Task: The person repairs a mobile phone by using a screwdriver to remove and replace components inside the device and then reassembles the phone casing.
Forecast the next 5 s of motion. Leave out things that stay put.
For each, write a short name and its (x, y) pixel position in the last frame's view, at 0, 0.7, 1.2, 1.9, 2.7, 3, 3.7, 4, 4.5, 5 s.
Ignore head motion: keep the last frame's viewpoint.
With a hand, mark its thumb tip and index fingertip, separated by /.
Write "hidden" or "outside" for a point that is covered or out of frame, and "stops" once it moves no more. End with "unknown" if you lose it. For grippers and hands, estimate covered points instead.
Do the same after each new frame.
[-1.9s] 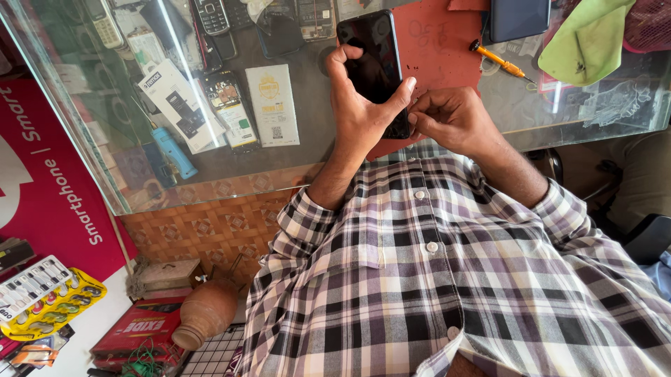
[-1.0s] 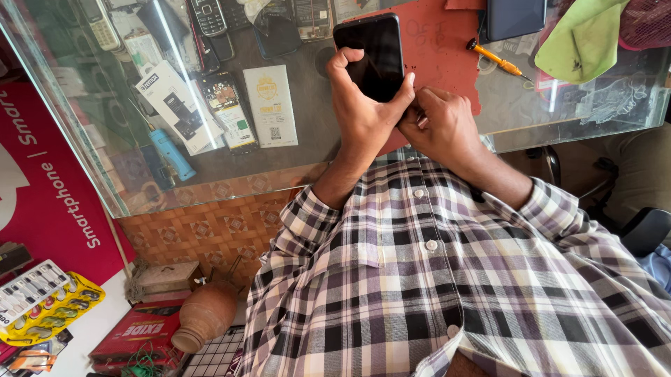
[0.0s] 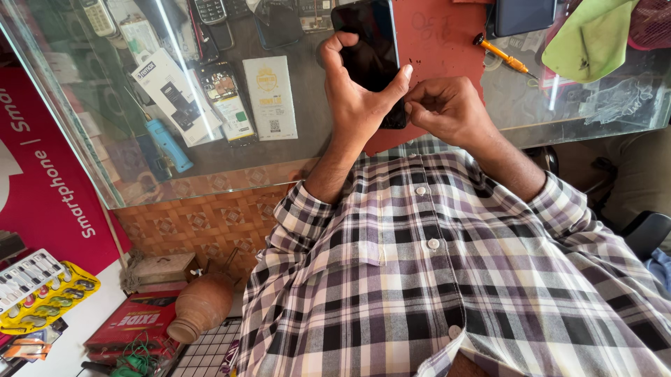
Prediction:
black smartphone with open back: (372, 61) (375, 60) (318, 45) (307, 62) (344, 62) (350, 63) (359, 66) (360, 66) (369, 73) (374, 75)
small black SIM tray: hidden hidden (398, 62) (361, 39) stops
left hand: (407, 69)/(352, 37) (413, 64)/(360, 45) (357, 43)/(298, 31) (327, 59)/(283, 43) (370, 62)/(323, 41) (379, 67)/(332, 40) (378, 65)/(345, 40) (380, 65)/(347, 40) (390, 71)/(355, 48) (397, 79)/(362, 52)
right hand: (410, 107)/(408, 108) (401, 103)/(425, 105) (417, 57)/(420, 62) (399, 37)/(396, 26) (400, 113)/(392, 110) (403, 115)/(396, 116) (404, 116)/(395, 107) (403, 113)/(394, 109) (407, 109)/(400, 81) (407, 95)/(404, 88)

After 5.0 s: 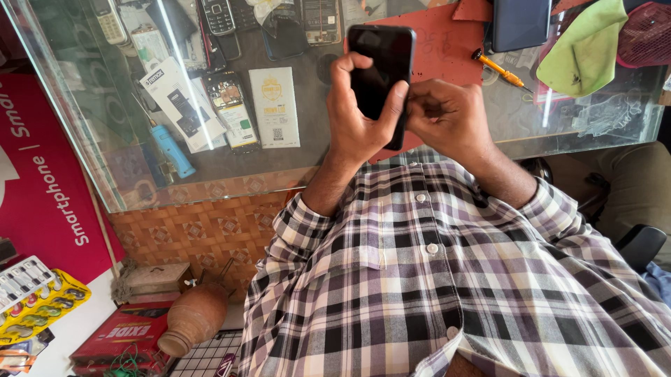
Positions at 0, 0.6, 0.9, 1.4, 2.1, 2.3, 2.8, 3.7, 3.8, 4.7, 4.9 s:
black smartphone with open back: (380, 82) (402, 92) (403, 99) (407, 112) (408, 105) (410, 111) (414, 115) (403, 127) (403, 126) (379, 80) (380, 77)
left hand: (403, 86)/(370, 59) (426, 111)/(387, 81) (424, 122)/(387, 91) (426, 131)/(392, 103) (421, 136)/(396, 92) (424, 131)/(396, 94) (430, 139)/(411, 97) (420, 149)/(409, 119) (418, 146)/(410, 116) (328, 66)/(391, 25) (328, 65)/(392, 19)
right hand: (411, 102)/(408, 95) (440, 74)/(436, 56) (447, 81)/(444, 81) (453, 102)/(441, 89) (449, 93)/(439, 81) (459, 94)/(442, 76) (452, 101)/(441, 91) (451, 115)/(435, 100) (451, 114)/(437, 99) (497, 122)/(497, 95) (515, 84)/(520, 63)

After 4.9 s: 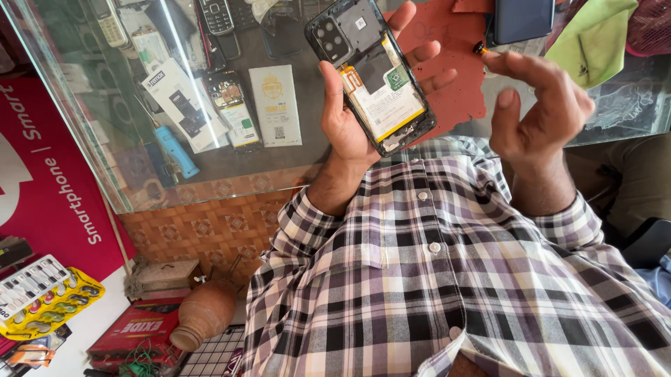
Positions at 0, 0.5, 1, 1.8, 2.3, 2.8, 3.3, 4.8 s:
black smartphone with open back: (371, 75) (359, 69) (355, 77) (372, 106) (371, 106) (373, 109) (371, 110) (419, 103)
orange screwdriver: (498, 58) (494, 63) (480, 66) (456, 72) (456, 71) (453, 72) (452, 70) (462, 33)
left hand: (318, 65)/(380, 16) (297, 72)/(362, 28) (324, 102)/(317, 33) (375, 142)/(333, 104) (373, 141)/(333, 106) (374, 144)/(334, 110) (373, 144)/(335, 111) (417, 140)/(409, 130)
right hand: (508, 77)/(512, 56) (475, 70)/(474, 57) (481, 72)/(472, 64) (442, 87)/(487, 62) (442, 83)/(486, 62) (436, 83)/(479, 64) (435, 85)/(474, 64) (462, 116)/(443, 70)

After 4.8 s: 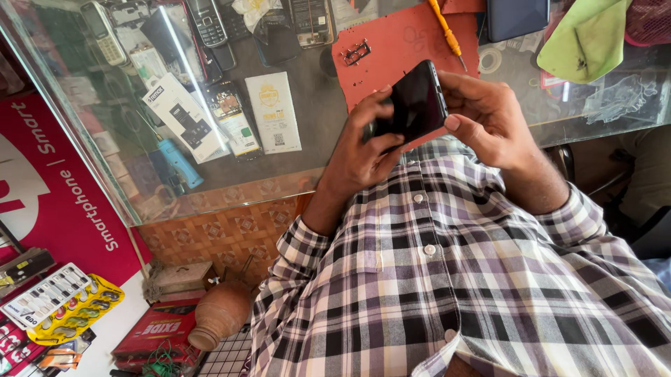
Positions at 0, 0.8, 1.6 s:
black smartphone with open back: (407, 107) (409, 124) (414, 134)
left hand: (409, 143)/(399, 134) (428, 150)/(407, 124) (431, 159)/(424, 133)
right hand: (448, 118)/(429, 72) (454, 124)/(439, 108) (462, 128)/(449, 116)

